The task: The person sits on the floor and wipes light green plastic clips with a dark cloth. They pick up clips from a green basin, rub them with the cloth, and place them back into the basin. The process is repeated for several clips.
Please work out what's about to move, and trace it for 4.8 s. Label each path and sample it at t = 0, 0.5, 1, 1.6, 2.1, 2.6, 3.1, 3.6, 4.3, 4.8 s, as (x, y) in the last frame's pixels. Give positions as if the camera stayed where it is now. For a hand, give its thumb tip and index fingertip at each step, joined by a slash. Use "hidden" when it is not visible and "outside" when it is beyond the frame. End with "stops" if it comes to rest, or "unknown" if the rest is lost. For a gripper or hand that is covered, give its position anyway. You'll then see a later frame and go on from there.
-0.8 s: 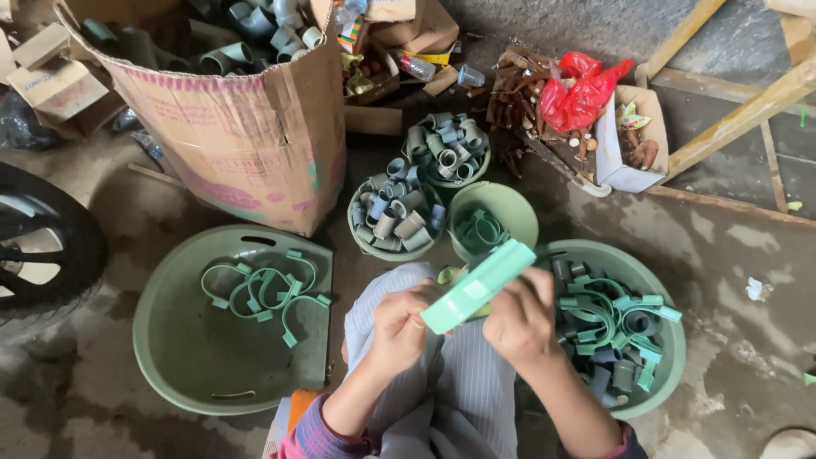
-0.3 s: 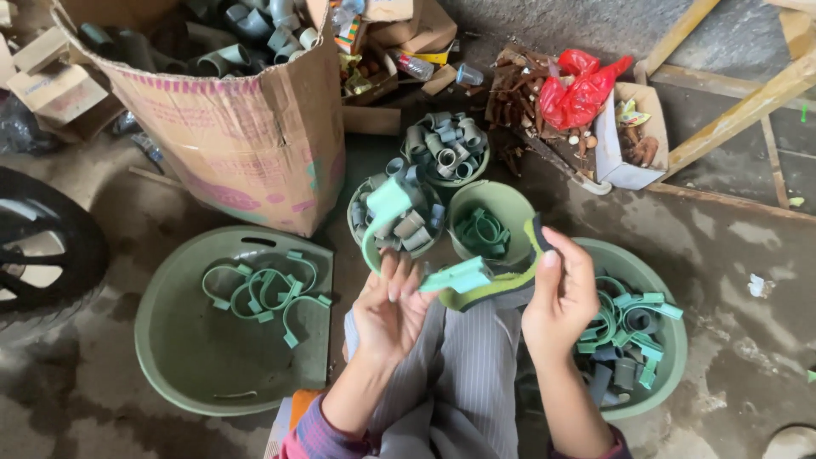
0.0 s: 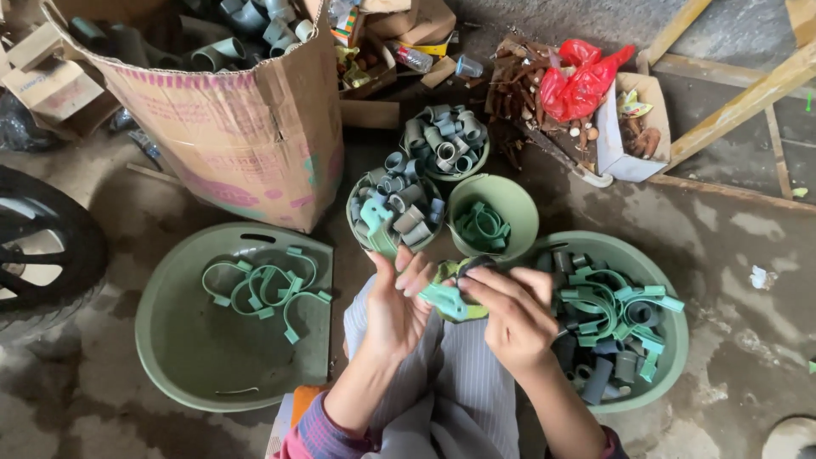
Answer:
light green plastic clip: (405, 265) (428, 261) (437, 270) (456, 271) (452, 273) (444, 251) (457, 270) (455, 269) (456, 274) (441, 272)
dark and yellow-green cloth: (472, 278) (474, 279) (451, 280) (487, 240) (484, 243) (532, 257) (480, 265) (509, 256) (488, 267) (502, 267)
left hand: (371, 252)/(399, 274) (410, 242)/(426, 255) (406, 246)/(443, 287) (442, 276)/(459, 252) (441, 277)/(459, 254) (405, 270)/(429, 265) (449, 302)/(452, 306) (429, 301)/(445, 305) (433, 301)/(440, 315) (407, 315)/(436, 315)
right hand: (489, 287)/(466, 282) (448, 314)/(421, 302) (457, 287)/(418, 286) (499, 249)/(468, 227) (491, 247)/(471, 231) (556, 252)/(566, 224) (486, 271)/(475, 265) (530, 273)/(520, 273) (510, 268)/(480, 265) (530, 282)/(500, 274)

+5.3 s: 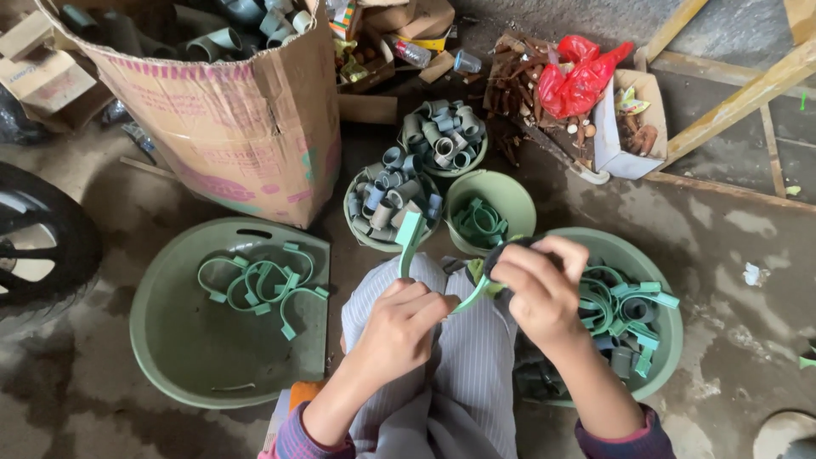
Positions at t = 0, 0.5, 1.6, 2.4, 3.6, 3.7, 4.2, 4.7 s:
light green plastic clip: (436, 280) (447, 288) (459, 280) (416, 235) (443, 260) (444, 261) (447, 274) (452, 267)
dark and yellow-green cloth: (500, 261) (508, 257) (502, 247) (452, 269) (468, 269) (469, 269) (474, 271) (488, 259)
left hand: (412, 311)/(447, 312) (412, 318)/(449, 318) (425, 308)/(440, 319) (391, 275)/(438, 237) (417, 274)/(442, 254) (418, 277)/(443, 261) (411, 284)/(440, 299) (425, 272)/(440, 294)
right hand: (511, 260)/(496, 270) (535, 256)/(504, 265) (512, 267)/(513, 246) (443, 298)/(427, 281) (469, 280)/(455, 277) (469, 280)/(455, 274) (475, 284)/(466, 276) (482, 257)/(475, 255)

